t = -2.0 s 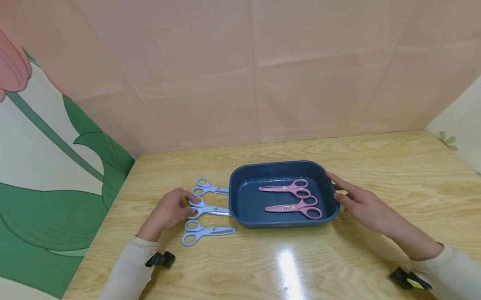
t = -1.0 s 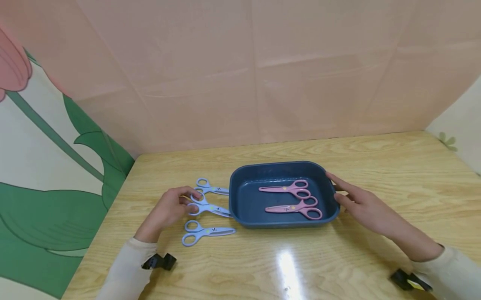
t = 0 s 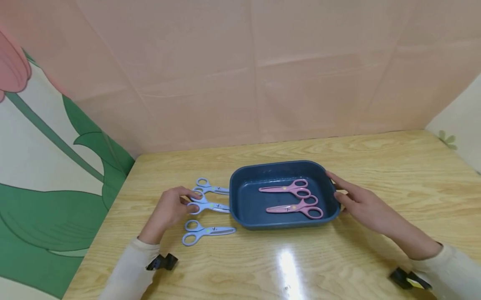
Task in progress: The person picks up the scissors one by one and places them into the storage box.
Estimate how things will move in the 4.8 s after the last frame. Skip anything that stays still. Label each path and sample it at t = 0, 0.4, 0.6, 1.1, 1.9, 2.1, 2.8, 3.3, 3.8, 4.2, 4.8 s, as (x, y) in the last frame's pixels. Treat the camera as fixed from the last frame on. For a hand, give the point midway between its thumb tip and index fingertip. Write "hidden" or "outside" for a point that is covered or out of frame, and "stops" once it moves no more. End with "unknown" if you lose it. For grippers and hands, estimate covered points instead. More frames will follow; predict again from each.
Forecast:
light blue scissors: (207, 205) (206, 200) (205, 204) (207, 203) (204, 193) (204, 192) (200, 185) (211, 192) (214, 195) (220, 194) (227, 193)
left hand: (208, 204) (205, 202) (205, 204) (207, 205) (203, 195) (202, 195) (196, 188) (206, 196) (209, 198) (215, 196) (224, 194)

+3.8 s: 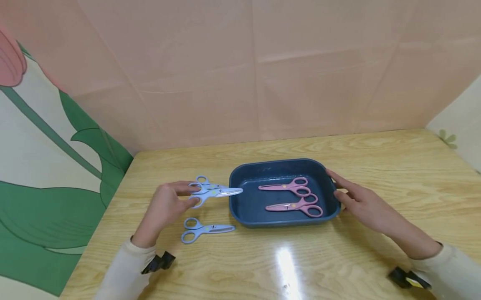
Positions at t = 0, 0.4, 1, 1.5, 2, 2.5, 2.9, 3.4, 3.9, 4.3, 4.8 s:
light blue scissors: (213, 193) (219, 192) (226, 191) (232, 191) (240, 195) (244, 194) (248, 197) (250, 196) (255, 196) (259, 199) (262, 202)
left hand: (208, 196) (214, 194) (223, 192) (230, 192) (238, 194) (242, 194) (245, 196) (247, 196) (252, 195) (254, 198) (252, 194)

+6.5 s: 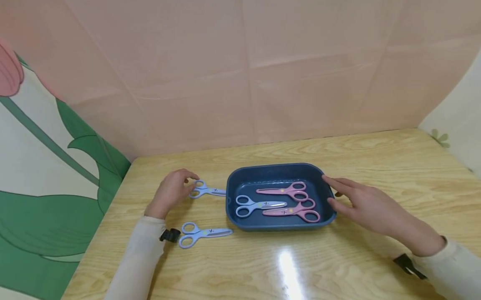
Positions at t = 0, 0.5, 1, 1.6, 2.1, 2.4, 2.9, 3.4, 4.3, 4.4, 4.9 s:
light blue scissors: (207, 190) (206, 190) (205, 191) (204, 189) (204, 187) (204, 186) (205, 186) (205, 185) (204, 180) stops

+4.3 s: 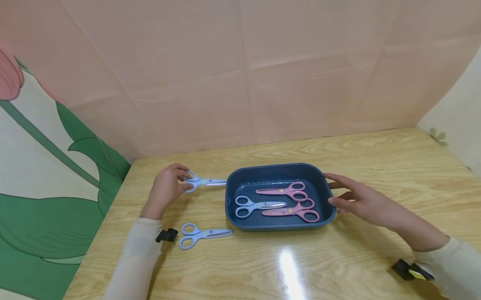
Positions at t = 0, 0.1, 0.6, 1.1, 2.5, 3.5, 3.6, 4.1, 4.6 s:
light blue scissors: (202, 182) (202, 182) (199, 180) (199, 179) (199, 176) (201, 172) (202, 172) (206, 172) (212, 172)
left hand: (201, 184) (201, 183) (197, 182) (197, 180) (197, 178) (198, 175) (198, 175) (203, 176) (208, 176)

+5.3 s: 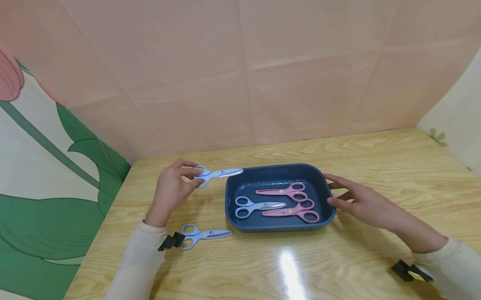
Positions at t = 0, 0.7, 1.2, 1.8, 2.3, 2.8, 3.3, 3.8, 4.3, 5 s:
light blue scissors: (216, 174) (218, 179) (221, 184) (224, 185) (228, 188) (231, 190) (236, 192) (241, 193) (248, 193) (254, 195)
left hand: (212, 177) (215, 180) (219, 183) (220, 188) (225, 188) (228, 190) (233, 191) (237, 191) (244, 192) (249, 195)

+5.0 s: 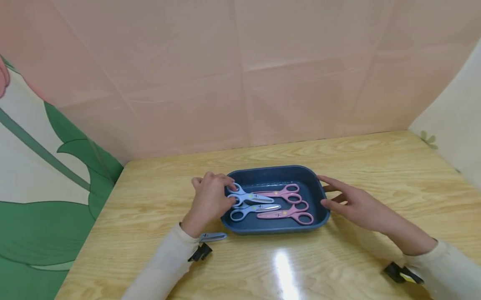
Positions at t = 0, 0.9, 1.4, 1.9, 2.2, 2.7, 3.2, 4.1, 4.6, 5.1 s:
light blue scissors: (205, 238) (205, 238) (205, 238) (205, 238) (205, 238) (199, 239) (199, 236) (201, 222) stops
left hand: (244, 197) (245, 192) (225, 199) (208, 210) (196, 226) (192, 243) (193, 241) (195, 222) (197, 221) (199, 219)

